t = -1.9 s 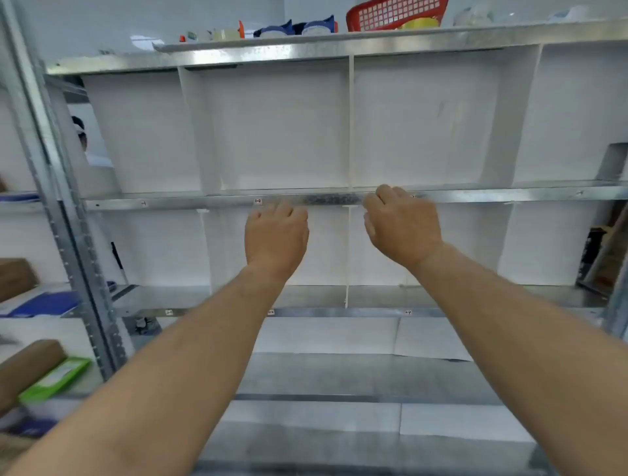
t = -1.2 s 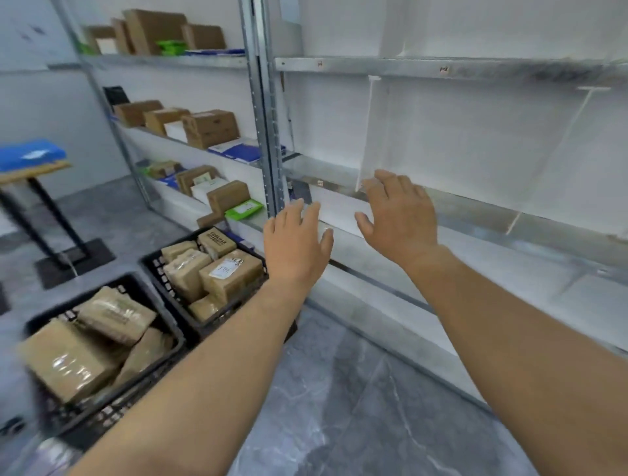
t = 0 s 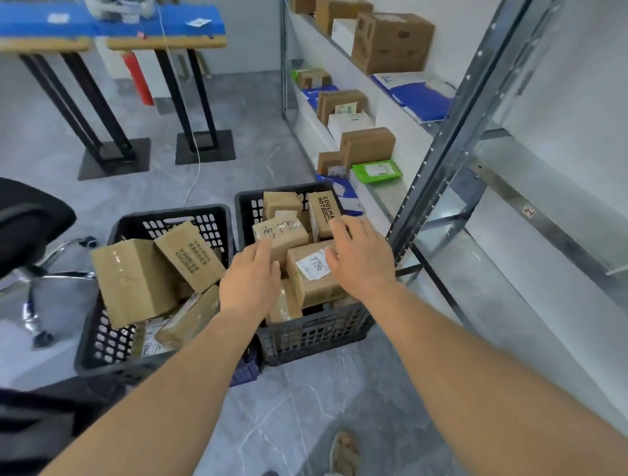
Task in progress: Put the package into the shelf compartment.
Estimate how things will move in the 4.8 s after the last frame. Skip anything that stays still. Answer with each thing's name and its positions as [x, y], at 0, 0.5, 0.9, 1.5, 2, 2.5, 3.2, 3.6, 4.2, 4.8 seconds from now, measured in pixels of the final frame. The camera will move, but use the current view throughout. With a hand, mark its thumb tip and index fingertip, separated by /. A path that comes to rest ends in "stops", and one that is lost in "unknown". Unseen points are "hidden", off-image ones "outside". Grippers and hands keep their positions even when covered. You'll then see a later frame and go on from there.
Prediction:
cardboard box with 2-3 sticker: [282, 237] [282, 237] [282, 237] [279, 232] [303, 240] [309, 251] [313, 214] [327, 143] [450, 10] hidden
left hand: [274, 257]/[267, 231] [269, 227]/[258, 207] [259, 219]/[248, 205] [260, 214]/[257, 224] [287, 240]/[272, 235] [299, 272]/[283, 247] [299, 255]/[286, 207] [297, 200]/[290, 137] [369, 117]/outside unknown
right hand: [328, 242]/[332, 219] [314, 214]/[312, 198] [295, 209]/[296, 198] [289, 211]/[294, 212] [328, 229]/[324, 232] [336, 266]/[336, 241] [339, 246]/[342, 201] [357, 198]/[370, 131] [471, 131]/outside unknown

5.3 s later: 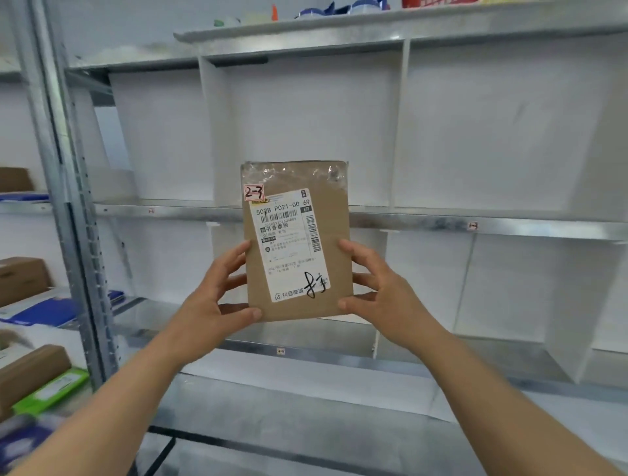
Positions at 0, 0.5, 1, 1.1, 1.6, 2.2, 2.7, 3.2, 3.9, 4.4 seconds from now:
cardboard box with 2-3 sticker: [296, 240] [401, 236] [452, 251] [452, 260] [449, 298] [440, 329] [430, 319] stops
left hand: [258, 312]/[249, 241] [358, 301]/[361, 234] [408, 309]/[409, 252] [409, 316]/[410, 261] [422, 346]/[419, 299] [416, 368]/[416, 337] [404, 353]/[405, 321] [403, 355]/[394, 318] [416, 421]/[395, 398] [306, 457]/[268, 421]
right hand: [337, 300]/[339, 240] [438, 299]/[448, 240] [485, 319]/[497, 263] [484, 327]/[496, 273] [474, 351]/[480, 309] [458, 369]/[463, 345] [448, 353]/[452, 333] [448, 352]/[455, 333] [449, 442]/[443, 418] [332, 475]/[319, 427]

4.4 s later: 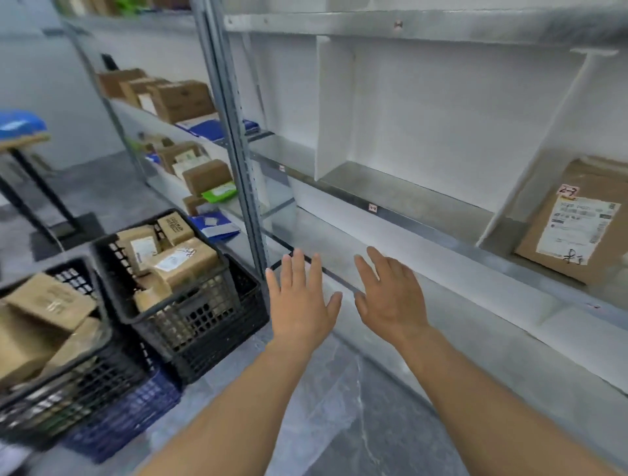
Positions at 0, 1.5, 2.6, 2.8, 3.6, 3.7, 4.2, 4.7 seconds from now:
cardboard box marked 7786 with 1-3 sticker: [184, 263] [163, 253] [185, 282] [173, 283] [163, 255] [159, 240] [149, 164] [157, 125]
left hand: [338, 286]/[314, 246] [130, 232]/[129, 229] [148, 267]/[147, 259] [141, 276]/[137, 270] [128, 265]/[119, 240] [125, 254]/[113, 226] [116, 187]/[91, 146] [124, 159]/[105, 115]
right hand: [362, 311]/[365, 273] [152, 233]/[155, 231] [179, 268]/[192, 263] [168, 268]/[174, 263] [162, 258]/[167, 229] [159, 246]/[160, 214] [158, 181]/[149, 145] [172, 151]/[155, 107]

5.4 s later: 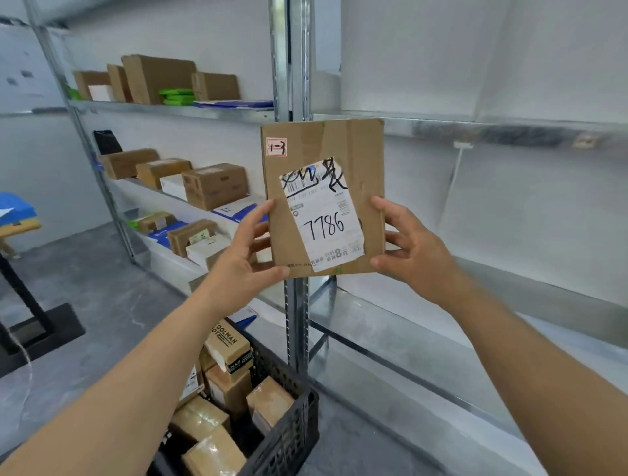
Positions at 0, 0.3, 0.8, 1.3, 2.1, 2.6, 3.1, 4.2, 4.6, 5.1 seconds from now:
cardboard box marked 7786 with 1-3 sticker: [324, 197] [396, 205] outside outside hidden hidden outside outside outside outside
left hand: [288, 270]/[273, 199] [341, 282]/[332, 203] [523, 326]/[561, 223] outside unknown
right hand: [370, 260]/[373, 199] [443, 285]/[461, 211] outside outside unknown

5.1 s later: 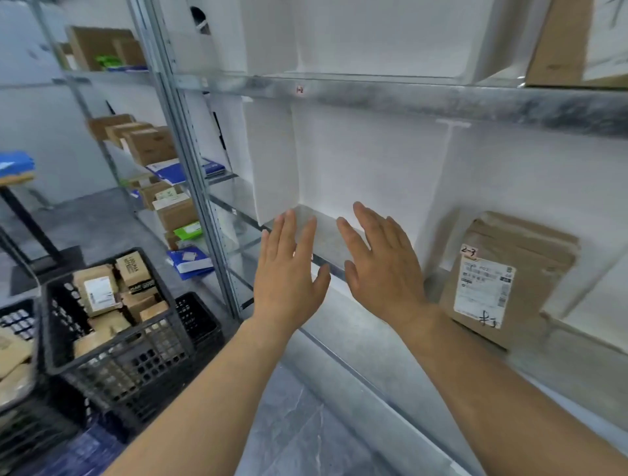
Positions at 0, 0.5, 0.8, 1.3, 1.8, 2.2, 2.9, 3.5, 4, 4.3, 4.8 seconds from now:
small cardboard box with 1-2 sticker: [98, 291] [98, 291] [98, 291] [98, 291] [98, 291] [98, 291] [97, 290] [95, 314] [85, 311] [90, 319] [86, 333]
left hand: [324, 263]/[309, 216] [159, 296]/[127, 261] [73, 300]/[32, 271] [14, 296]/outside [42, 253]/[21, 241] [50, 263]/[48, 265] [71, 276]/[67, 276] [63, 297]/[70, 302] [34, 287]/[56, 304] [49, 295]/[56, 307] [51, 323]/[54, 325]
right hand: [351, 264]/[348, 222] [177, 288]/[172, 253] [94, 297]/[92, 260] [43, 296]/[38, 270] [59, 252]/[58, 236] [70, 249]/[75, 248] [91, 271]/[108, 265] [92, 284]/[101, 291] [85, 269]/[92, 284] [84, 281]/[99, 288] [84, 312]/[92, 311]

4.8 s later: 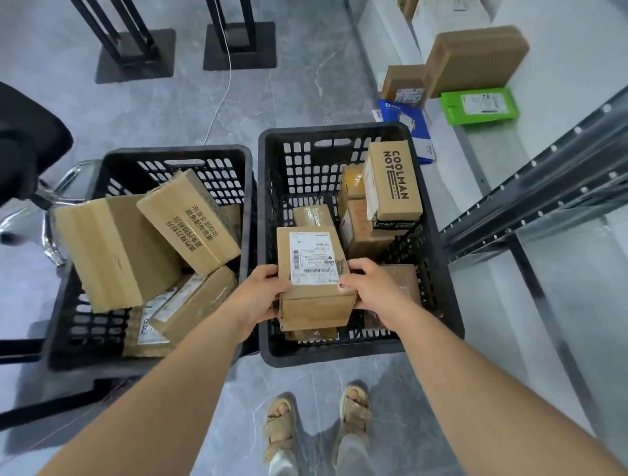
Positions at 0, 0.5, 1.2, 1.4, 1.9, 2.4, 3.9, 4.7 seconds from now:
small cardboard box with 1-2 sticker: [313, 277] [310, 276] [326, 276] [324, 281] [322, 267] [317, 283] [321, 280] [387, 98]
left hand: [291, 284]/[289, 272] [290, 309]/[285, 266] [273, 277]/[266, 261] [281, 286]/[277, 296] [276, 253]/[262, 243] [292, 271]/[292, 258] [310, 326]/[294, 271] [319, 234]/[297, 68]
right hand: [337, 278]/[340, 266] [336, 298]/[337, 263] [353, 257]/[386, 235] [355, 252]/[363, 241] [366, 261]/[384, 242] [350, 273]/[354, 288] [348, 324]/[340, 273] [441, 233]/[518, 76]

